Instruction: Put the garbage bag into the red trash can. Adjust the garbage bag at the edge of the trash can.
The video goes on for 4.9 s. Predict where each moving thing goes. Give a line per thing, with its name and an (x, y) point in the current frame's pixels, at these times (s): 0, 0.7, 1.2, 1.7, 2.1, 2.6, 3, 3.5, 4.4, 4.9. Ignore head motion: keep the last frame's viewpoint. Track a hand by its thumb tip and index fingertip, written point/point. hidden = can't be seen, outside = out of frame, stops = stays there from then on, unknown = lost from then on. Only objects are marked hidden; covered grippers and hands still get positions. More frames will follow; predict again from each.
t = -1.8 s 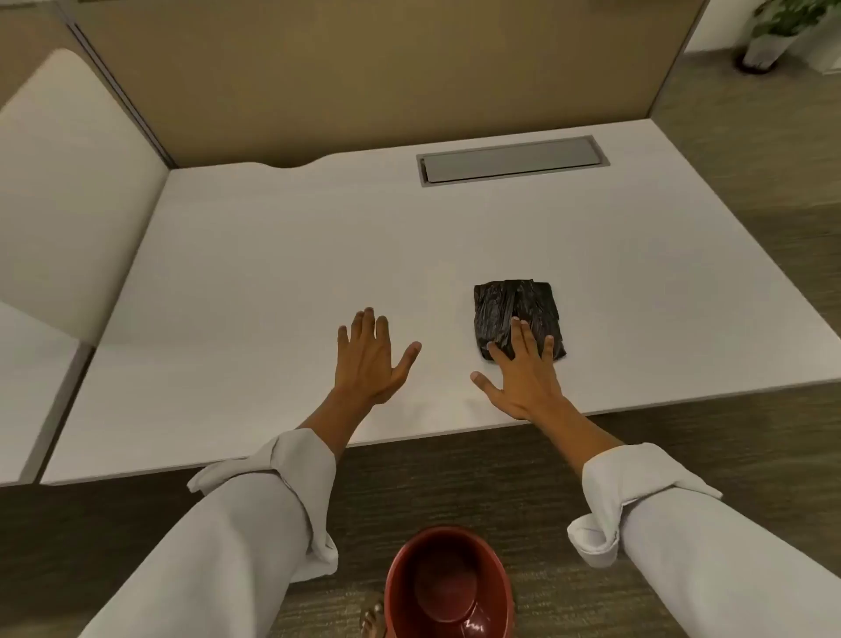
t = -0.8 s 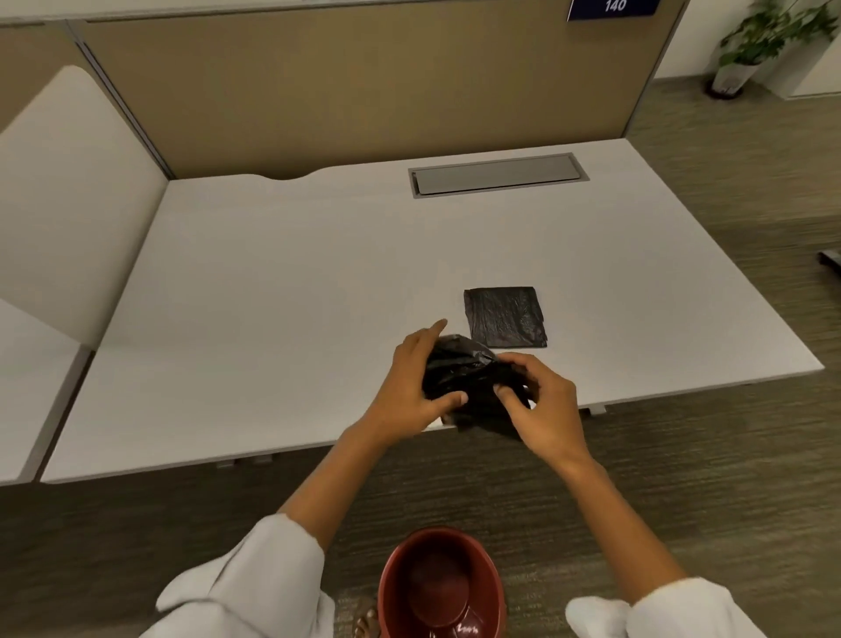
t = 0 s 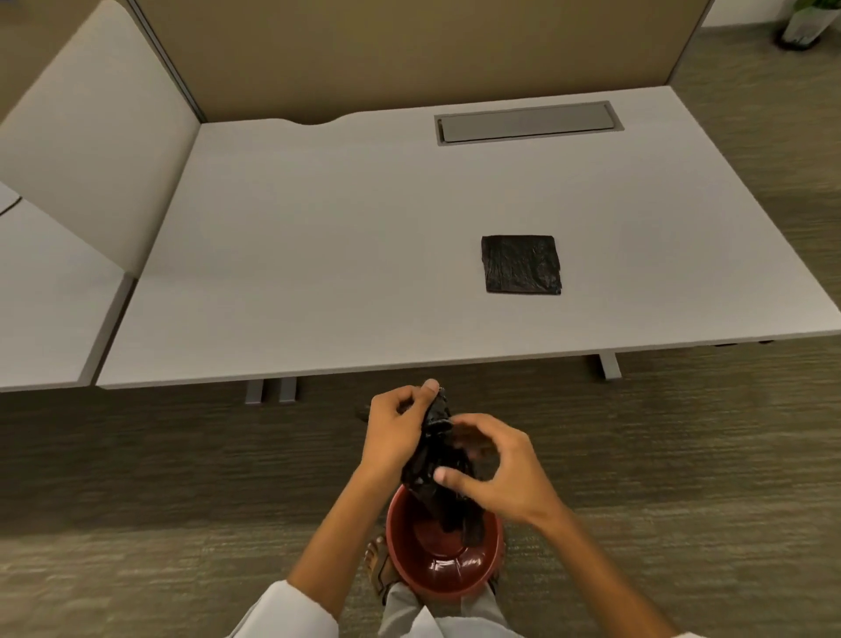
black garbage bag: (443, 467) (453, 475) (440, 504) (433, 529) (446, 533) (443, 513) (448, 506) (447, 529) stops
left hand: (435, 378)/(443, 411) (407, 456)/(395, 466) (388, 479)/(384, 500) (402, 508)/(409, 535) (403, 530)/(402, 510) (391, 493)/(401, 477) (392, 496)/(394, 490) (392, 540)/(388, 528) (381, 548)/(389, 548) (384, 549)/(395, 544)
right hand: (437, 468)/(446, 421) (489, 434)/(500, 438) (465, 455)/(471, 449) (477, 488)/(465, 477) (486, 521)/(482, 488) (486, 492)/(475, 463) (490, 485)/(482, 479) (504, 579)/(500, 556) (499, 563)/(490, 560) (501, 545)/(492, 541)

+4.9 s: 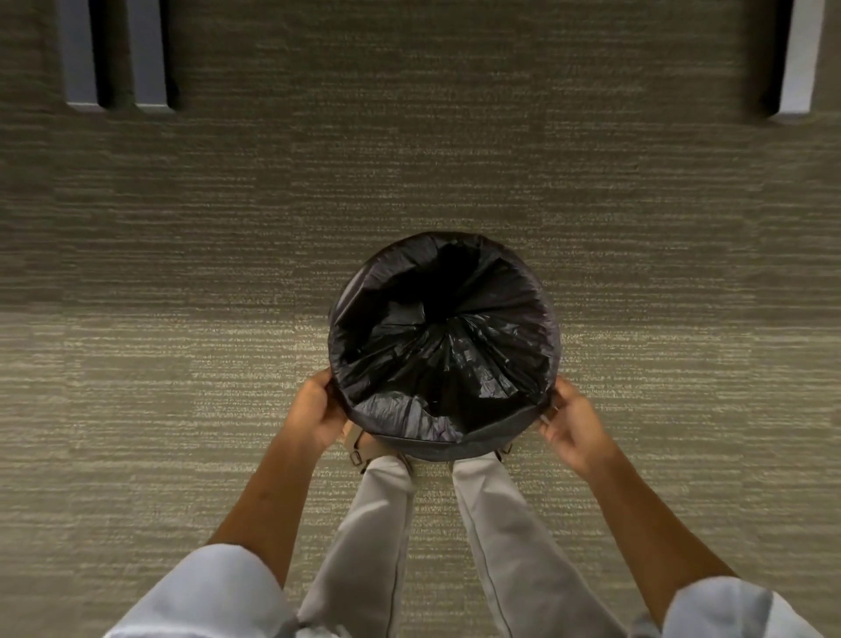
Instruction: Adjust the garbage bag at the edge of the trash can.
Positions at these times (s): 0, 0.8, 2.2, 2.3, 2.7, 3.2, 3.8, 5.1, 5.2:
black garbage bag: (444, 345) (452, 347) (452, 353) (453, 355) (452, 356) (456, 342) (455, 350) (461, 342) (462, 343)
red trash can: (444, 349) (444, 349) (444, 349) (444, 349) (444, 349) (456, 345) (455, 351) (461, 342) (461, 343)
left hand: (335, 377)/(356, 371) (331, 350)/(351, 352) (379, 280)/(368, 307) (376, 284)/(364, 305) (347, 322)/(360, 337) (342, 327)/(365, 340) (369, 444)/(375, 431) (353, 378)/(377, 385) (352, 383)/(376, 387)
right hand: (548, 385)/(531, 377) (568, 349)/(539, 351) (556, 314)/(530, 331) (561, 326)/(538, 341) (526, 431)/(505, 419) (546, 409)/(517, 386) (481, 466)/(487, 459) (534, 431)/(507, 423) (538, 430)/(511, 422)

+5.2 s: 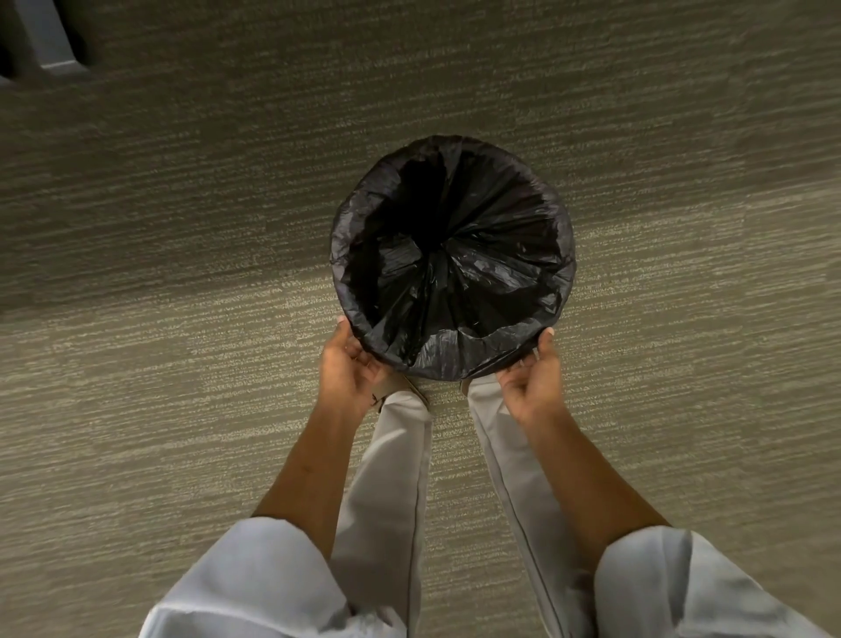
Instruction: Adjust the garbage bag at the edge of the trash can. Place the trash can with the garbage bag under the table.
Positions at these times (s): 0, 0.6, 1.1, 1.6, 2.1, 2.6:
black garbage bag: (452, 258) (447, 266) (484, 240) (712, 83) outside outside
red trash can: (452, 260) (445, 271) (476, 247) (687, 102) outside outside
left hand: (349, 319)/(374, 320) (335, 297)/(342, 283) (368, 253)/(382, 245) (580, 24)/(584, 34) outside/(585, 10) (594, 11)/(581, 21)
right hand: (542, 330)/(515, 328) (526, 322)/(530, 319) (561, 312)/(568, 302) (763, 203)/(776, 188) (825, 70)/outside (817, 42)/(764, 92)

